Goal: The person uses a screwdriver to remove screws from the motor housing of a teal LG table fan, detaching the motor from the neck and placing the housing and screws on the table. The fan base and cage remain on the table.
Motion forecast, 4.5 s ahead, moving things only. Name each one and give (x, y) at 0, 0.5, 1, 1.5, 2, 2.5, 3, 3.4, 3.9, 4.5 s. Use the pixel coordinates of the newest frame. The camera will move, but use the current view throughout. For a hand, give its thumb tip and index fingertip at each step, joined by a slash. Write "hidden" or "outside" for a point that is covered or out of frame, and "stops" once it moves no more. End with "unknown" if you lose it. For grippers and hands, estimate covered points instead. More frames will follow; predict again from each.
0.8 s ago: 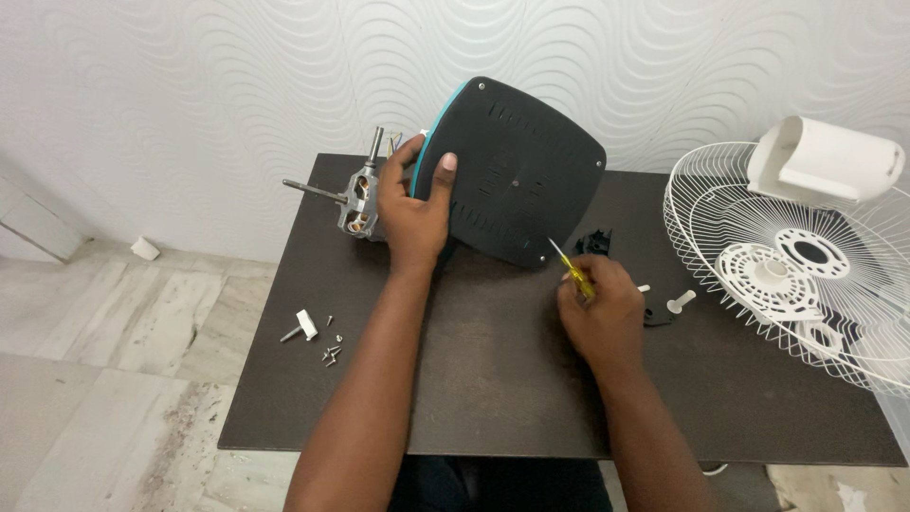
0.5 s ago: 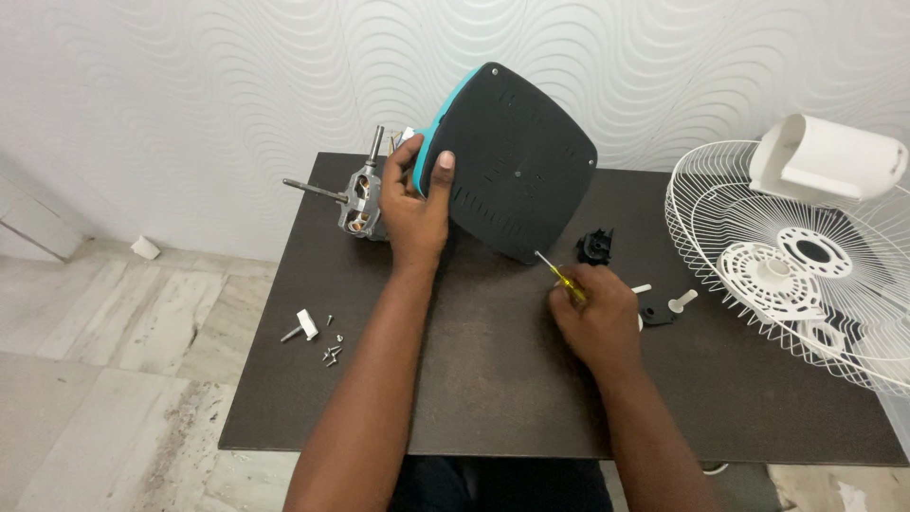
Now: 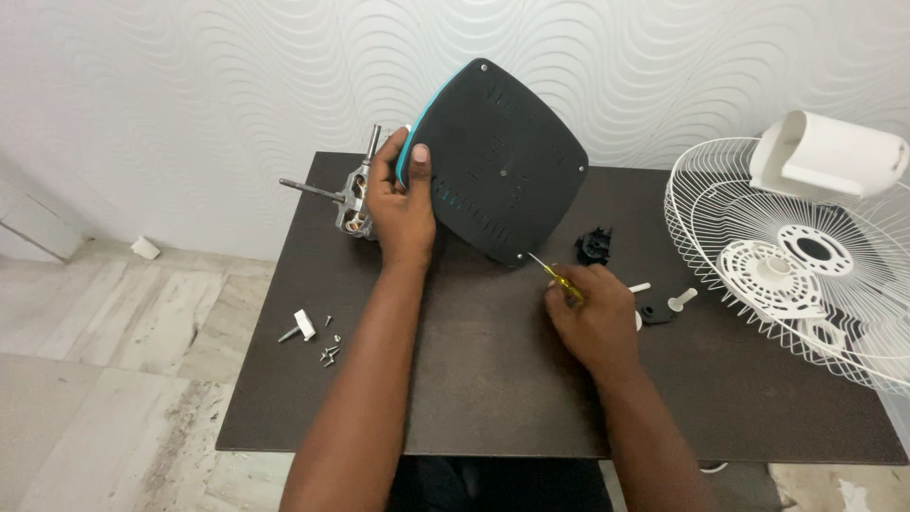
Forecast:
teal fan base with black bottom plate: (493, 161) (493, 162) (517, 160) (510, 161) (500, 159) (500, 161) (501, 163) (503, 165) (506, 166) (522, 174)
yellow-handled screwdriver: (557, 279) (549, 285) (549, 282) (549, 283) (546, 284) (537, 286) (540, 286) (539, 288) (541, 292) (539, 296)
left hand: (421, 150)/(406, 137) (441, 160)/(416, 142) (485, 185)/(472, 174) (495, 197)/(480, 180) (494, 193)/(464, 170) (497, 193)/(466, 168) (497, 193)/(468, 167) (499, 196)/(470, 170) (501, 200)/(470, 170) (508, 208)/(490, 189)
right hand: (550, 287)/(556, 268) (541, 291)/(546, 275) (543, 294)/(542, 268) (545, 296)/(547, 276) (541, 290)/(550, 282) (534, 301)/(537, 283) (536, 297)/(541, 279) (530, 293)/(541, 276) (535, 284)/(551, 295) (535, 286)/(548, 286)

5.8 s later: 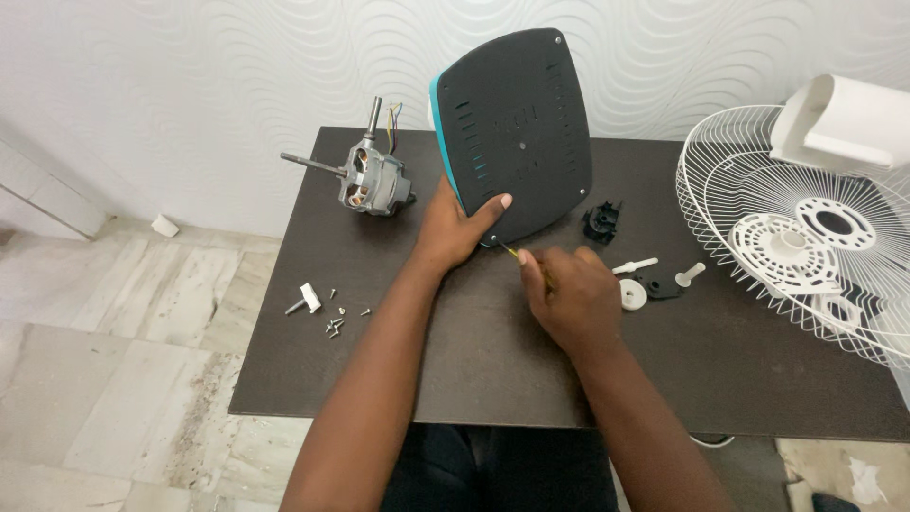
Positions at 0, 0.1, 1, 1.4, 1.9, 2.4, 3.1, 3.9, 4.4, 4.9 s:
yellow-handled screwdriver: (529, 265) (528, 266) (529, 258) (528, 260) (525, 251) (517, 249) (517, 252) (518, 254) (518, 256) (519, 269)
right hand: (522, 259)/(539, 271) (511, 264)/(526, 261) (522, 259)/(527, 246) (519, 263)/(523, 242) (505, 255)/(517, 249) (502, 247)/(513, 242) (504, 249)/(510, 241) (508, 254)/(515, 246) (508, 259)/(516, 251) (497, 267)/(495, 254)

